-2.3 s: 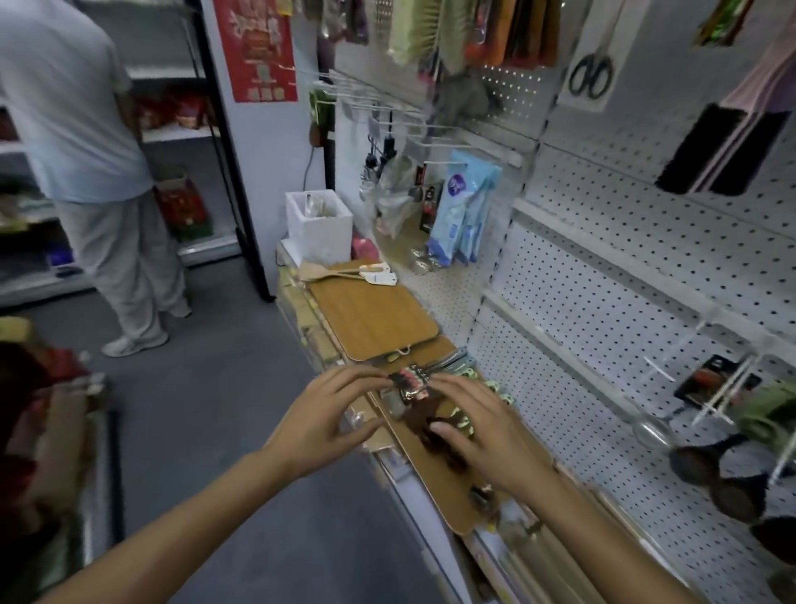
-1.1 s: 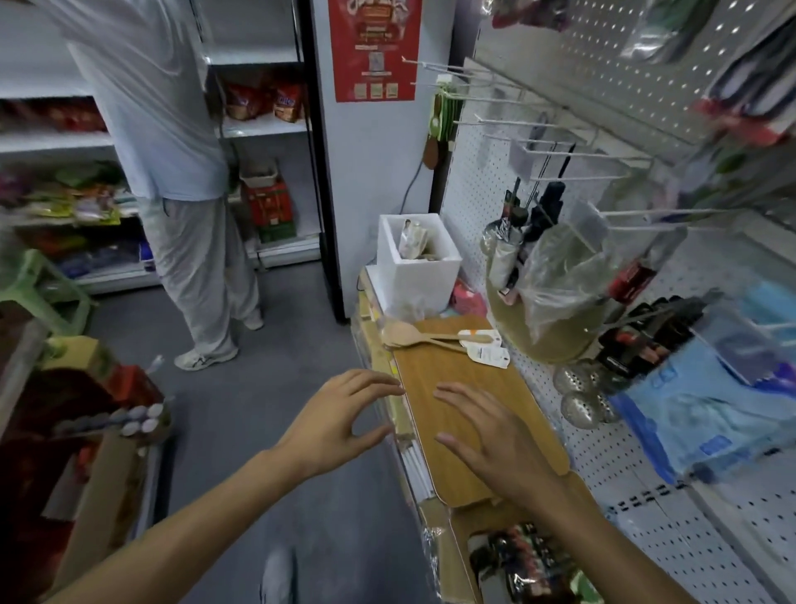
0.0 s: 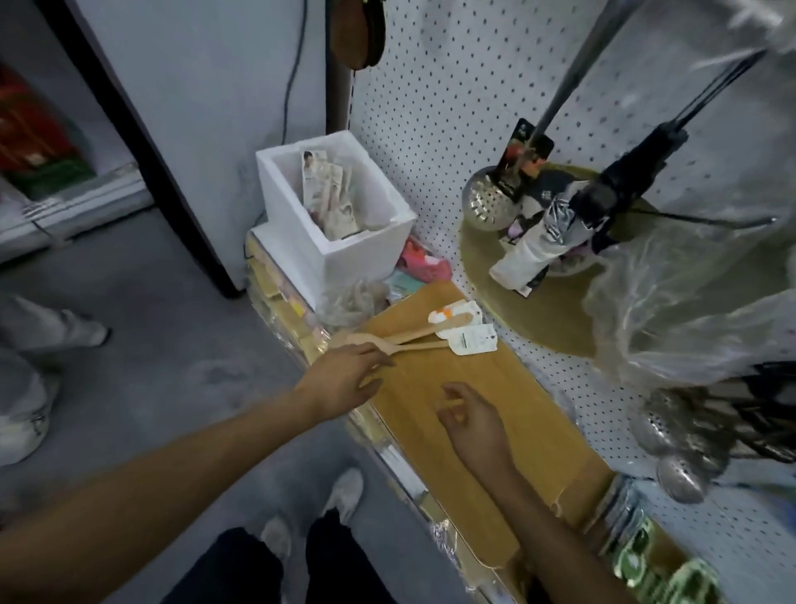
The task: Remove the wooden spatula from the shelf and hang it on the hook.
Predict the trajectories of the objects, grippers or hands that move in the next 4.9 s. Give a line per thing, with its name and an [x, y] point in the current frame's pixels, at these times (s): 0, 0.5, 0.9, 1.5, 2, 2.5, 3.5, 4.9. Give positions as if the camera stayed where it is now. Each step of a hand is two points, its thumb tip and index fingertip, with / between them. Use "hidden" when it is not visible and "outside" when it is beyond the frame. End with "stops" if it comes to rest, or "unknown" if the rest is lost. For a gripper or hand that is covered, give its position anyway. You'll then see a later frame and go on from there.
light wooden spatula with card label: [408, 336] [404, 335] [411, 346] [419, 383] [422, 428] [524, 562] outside outside
light wooden spatula with card label: [417, 347] [413, 345] [418, 353] [420, 388] [427, 450] outside hidden hidden
left hand: [379, 381]/[392, 362] [397, 332]/[400, 330] [403, 342]/[409, 334] [417, 376]/[413, 376] [408, 434]/[401, 429] outside unknown
right hand: [439, 408]/[440, 389] [417, 349]/[412, 354] [417, 358]/[413, 352] [414, 392]/[417, 384] [425, 444]/[421, 450] outside unknown

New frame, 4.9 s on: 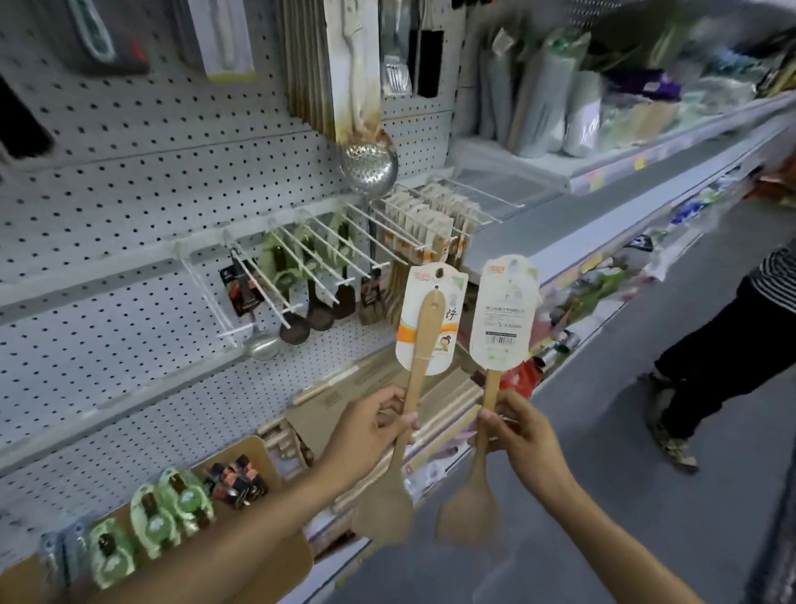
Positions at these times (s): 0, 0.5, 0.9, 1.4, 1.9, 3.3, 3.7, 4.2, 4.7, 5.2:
light wooden spatula with card label: [409, 403] [474, 373] [474, 334] [473, 324] [483, 319] [471, 316] [456, 310] [431, 284] [431, 284] hidden
light wooden spatula with card label: [489, 401] [551, 349] [534, 312] [521, 296] [502, 283] [474, 258] [474, 258] [474, 258] [474, 258] hidden
left hand: [414, 413]/[417, 410] [493, 365]/[494, 366] [489, 321]/[493, 321] [487, 314]/[489, 313] [499, 308]/[501, 304] [495, 310]/[491, 315] [476, 308]/[479, 308] [460, 317]/[450, 304] [436, 351]/[410, 342] [379, 573]/[329, 558]
right hand: [483, 413]/[481, 412] [550, 347]/[549, 351] [532, 302]/[529, 301] [519, 285]/[515, 289] [499, 273]/[497, 276] [475, 272]/[469, 270] [460, 263]/[455, 259] [470, 281]/[458, 277] [446, 318]/[419, 318] [383, 494]/[332, 497]

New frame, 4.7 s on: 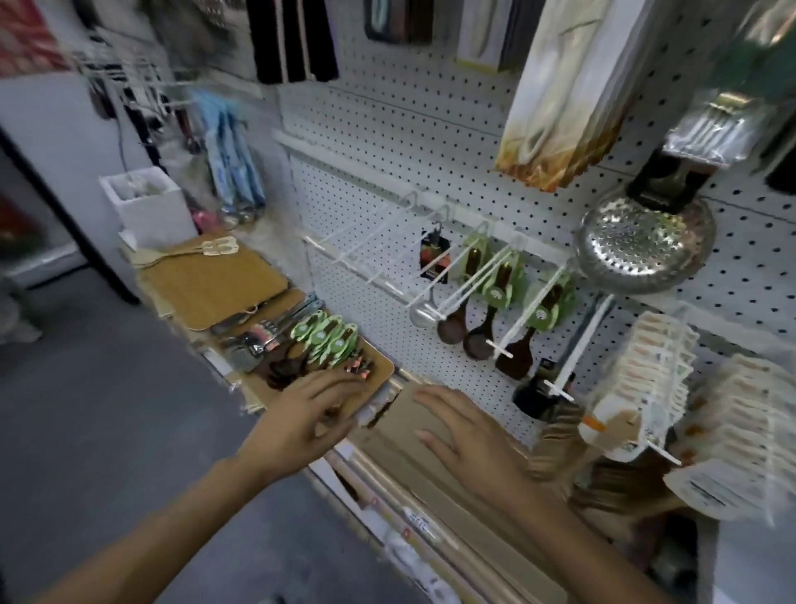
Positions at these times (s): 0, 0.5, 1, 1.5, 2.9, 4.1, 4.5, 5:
light wooden spatula with card label: hidden hidden hidden [180, 250] [180, 250] [170, 261] [113, 236] [64, 187]
light wooden spatula with card label: hidden hidden hidden [184, 252] [184, 252] [176, 262] [126, 253] [79, 213]
left hand: [360, 418]/[367, 387] [128, 387]/[138, 348] outside outside [25, 188]/[40, 187] [168, 252]/[169, 256] [108, 235]/[101, 232] [52, 180]/[42, 181]
right hand: [418, 425]/[413, 395] [175, 374]/[179, 340] [15, 329]/[22, 296] [36, 251]/[36, 231] [36, 185]/[53, 182] [164, 252]/[161, 248] [109, 234]/[111, 238] [52, 190]/[52, 194]

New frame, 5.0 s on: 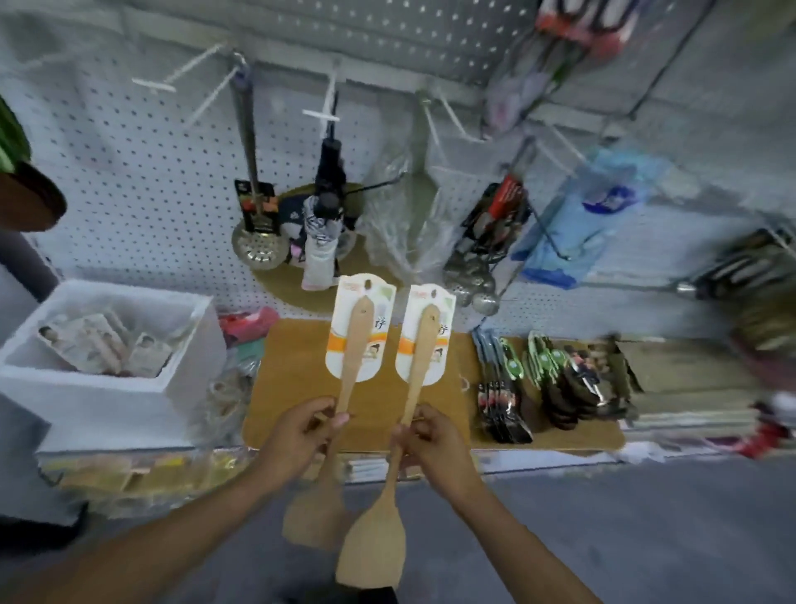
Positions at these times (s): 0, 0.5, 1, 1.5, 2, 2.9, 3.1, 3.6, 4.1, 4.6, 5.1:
light wooden spatula with card label: [341, 408] [546, 406] [735, 445] outside outside outside outside outside outside outside outside
light wooden spatula with card label: [404, 426] [626, 437] outside outside outside outside outside outside outside outside outside
left hand: [351, 411]/[347, 426] [564, 412]/[581, 408] [772, 448]/[782, 451] outside outside outside outside outside outside outside outside
right hand: [394, 426]/[403, 430] [632, 438]/[633, 442] outside outside outside outside outside outside outside outside outside

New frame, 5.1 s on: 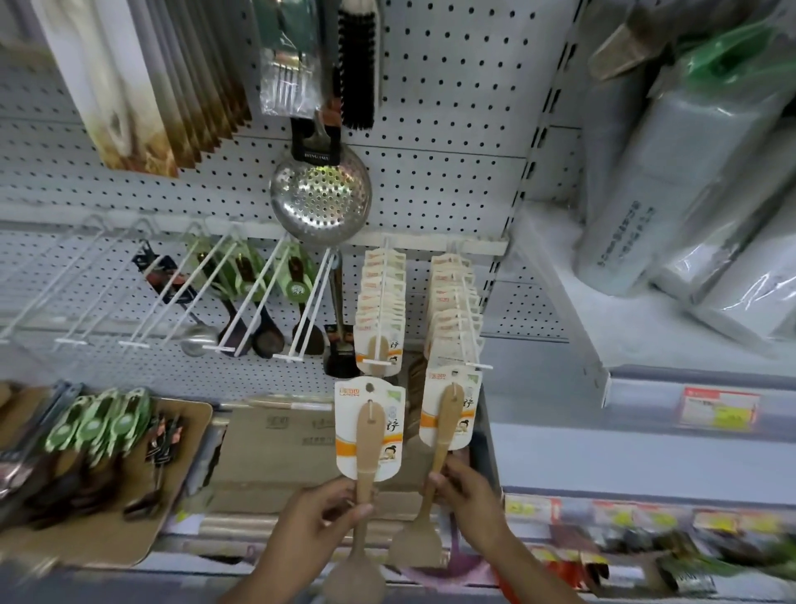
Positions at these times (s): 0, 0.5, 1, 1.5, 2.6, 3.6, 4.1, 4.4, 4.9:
light wooden spatula with card label: [363, 493] [373, 495] [370, 502] [367, 502] [377, 469] [371, 428] [375, 386] [375, 386] hidden
light wooden spatula with card label: [437, 467] [438, 465] [430, 473] [431, 462] [439, 393] [439, 393] [439, 393] [439, 393] hidden
left hand: [370, 507]/[378, 497] [376, 507]/[387, 495] [374, 513]/[383, 504] [372, 512]/[381, 503] [382, 490]/[385, 490] [364, 467]/[372, 439] [279, 473]/[277, 429] [208, 491]/[201, 444] outside
right hand: [431, 476]/[425, 474] [436, 470]/[429, 468] [427, 482]/[417, 476] [427, 463]/[417, 456] [374, 433]/[374, 420] [368, 393]/[378, 382] [337, 447]/[330, 410] [254, 463]/[243, 422] outside

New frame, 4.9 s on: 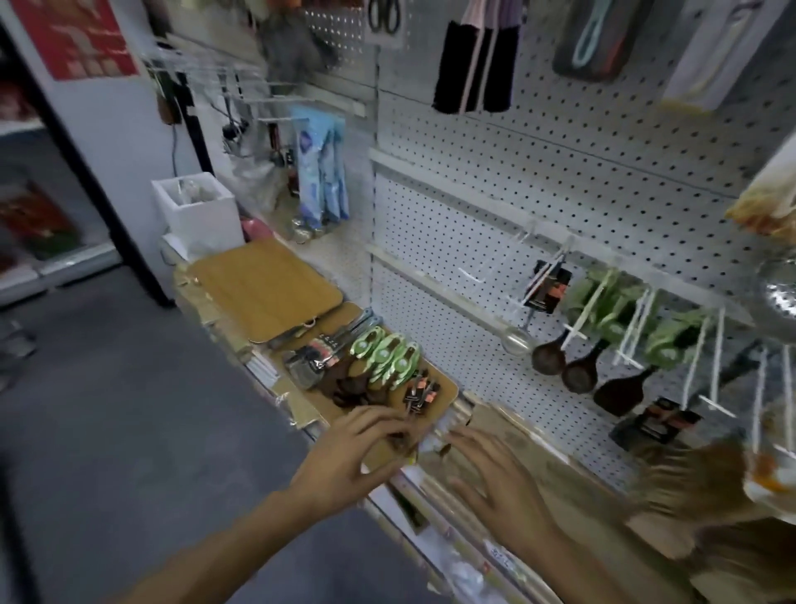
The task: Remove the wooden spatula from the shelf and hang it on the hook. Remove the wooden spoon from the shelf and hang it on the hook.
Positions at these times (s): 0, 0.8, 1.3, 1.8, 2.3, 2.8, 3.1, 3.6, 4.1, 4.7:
dark wooden spatulas with green labels: [353, 359] [353, 359] [353, 359] [350, 358] [360, 373] [367, 356] [358, 340] [334, 328] [361, 360] [457, 471]
dark wooden spatulas with green labels: [352, 357] [352, 357] [352, 357] [350, 357] [361, 371] [366, 355] [356, 341] [346, 332] [376, 375] [501, 543]
left hand: [407, 458]/[413, 422] [264, 363]/[274, 347] [296, 335]/[306, 325] [326, 345]/[334, 339] [343, 359]/[350, 356] [342, 342]/[346, 332] [333, 324]/[339, 314] [309, 310]/[305, 298] [325, 340]/[334, 327] [435, 469]/[444, 458]
right hand: [447, 472]/[442, 435] [298, 363]/[302, 347] [315, 332]/[320, 322] [337, 343]/[344, 343] [345, 356]/[344, 355] [350, 338]/[350, 341] [337, 321]/[338, 322] [315, 306]/[310, 308] [330, 347]/[335, 349] [458, 535]/[480, 532]

